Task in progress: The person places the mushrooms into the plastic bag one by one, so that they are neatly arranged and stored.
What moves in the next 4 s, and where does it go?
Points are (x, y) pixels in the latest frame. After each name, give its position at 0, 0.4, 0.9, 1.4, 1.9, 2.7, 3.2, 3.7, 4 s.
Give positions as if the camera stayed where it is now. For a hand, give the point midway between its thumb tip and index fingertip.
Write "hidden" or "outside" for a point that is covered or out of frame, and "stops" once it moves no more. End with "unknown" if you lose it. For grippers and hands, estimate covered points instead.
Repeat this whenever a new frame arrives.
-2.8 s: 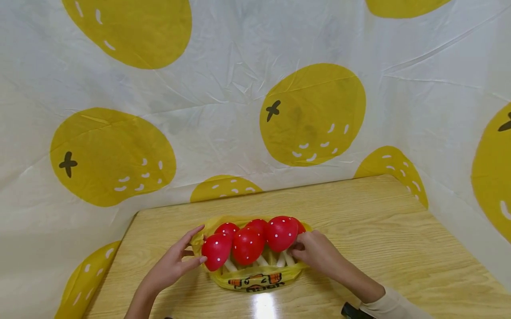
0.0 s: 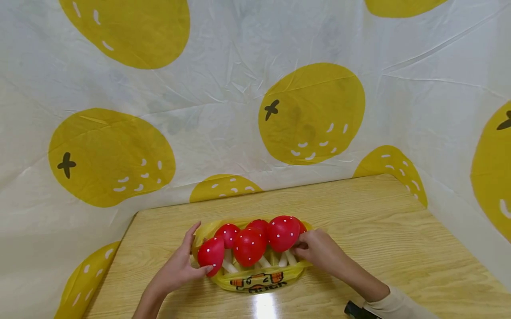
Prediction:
red toy mushroom with white dots: (212, 256) (208, 249) (220, 249) (219, 246) (212, 250) (209, 253) (209, 252) (209, 252) (207, 246)
left hand: (212, 244) (207, 236) (213, 235) (211, 236) (205, 241) (209, 252) (210, 254) (214, 256) (210, 249)
right hand: (298, 254) (298, 254) (297, 254) (291, 250) (299, 248) (305, 242) (302, 234) (305, 227) (307, 227)

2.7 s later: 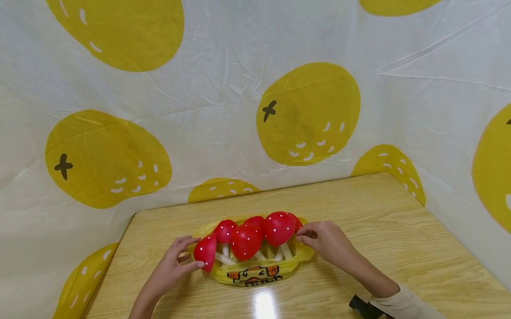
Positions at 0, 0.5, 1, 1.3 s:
right hand: (303, 241) (301, 232) (304, 225) (306, 225)

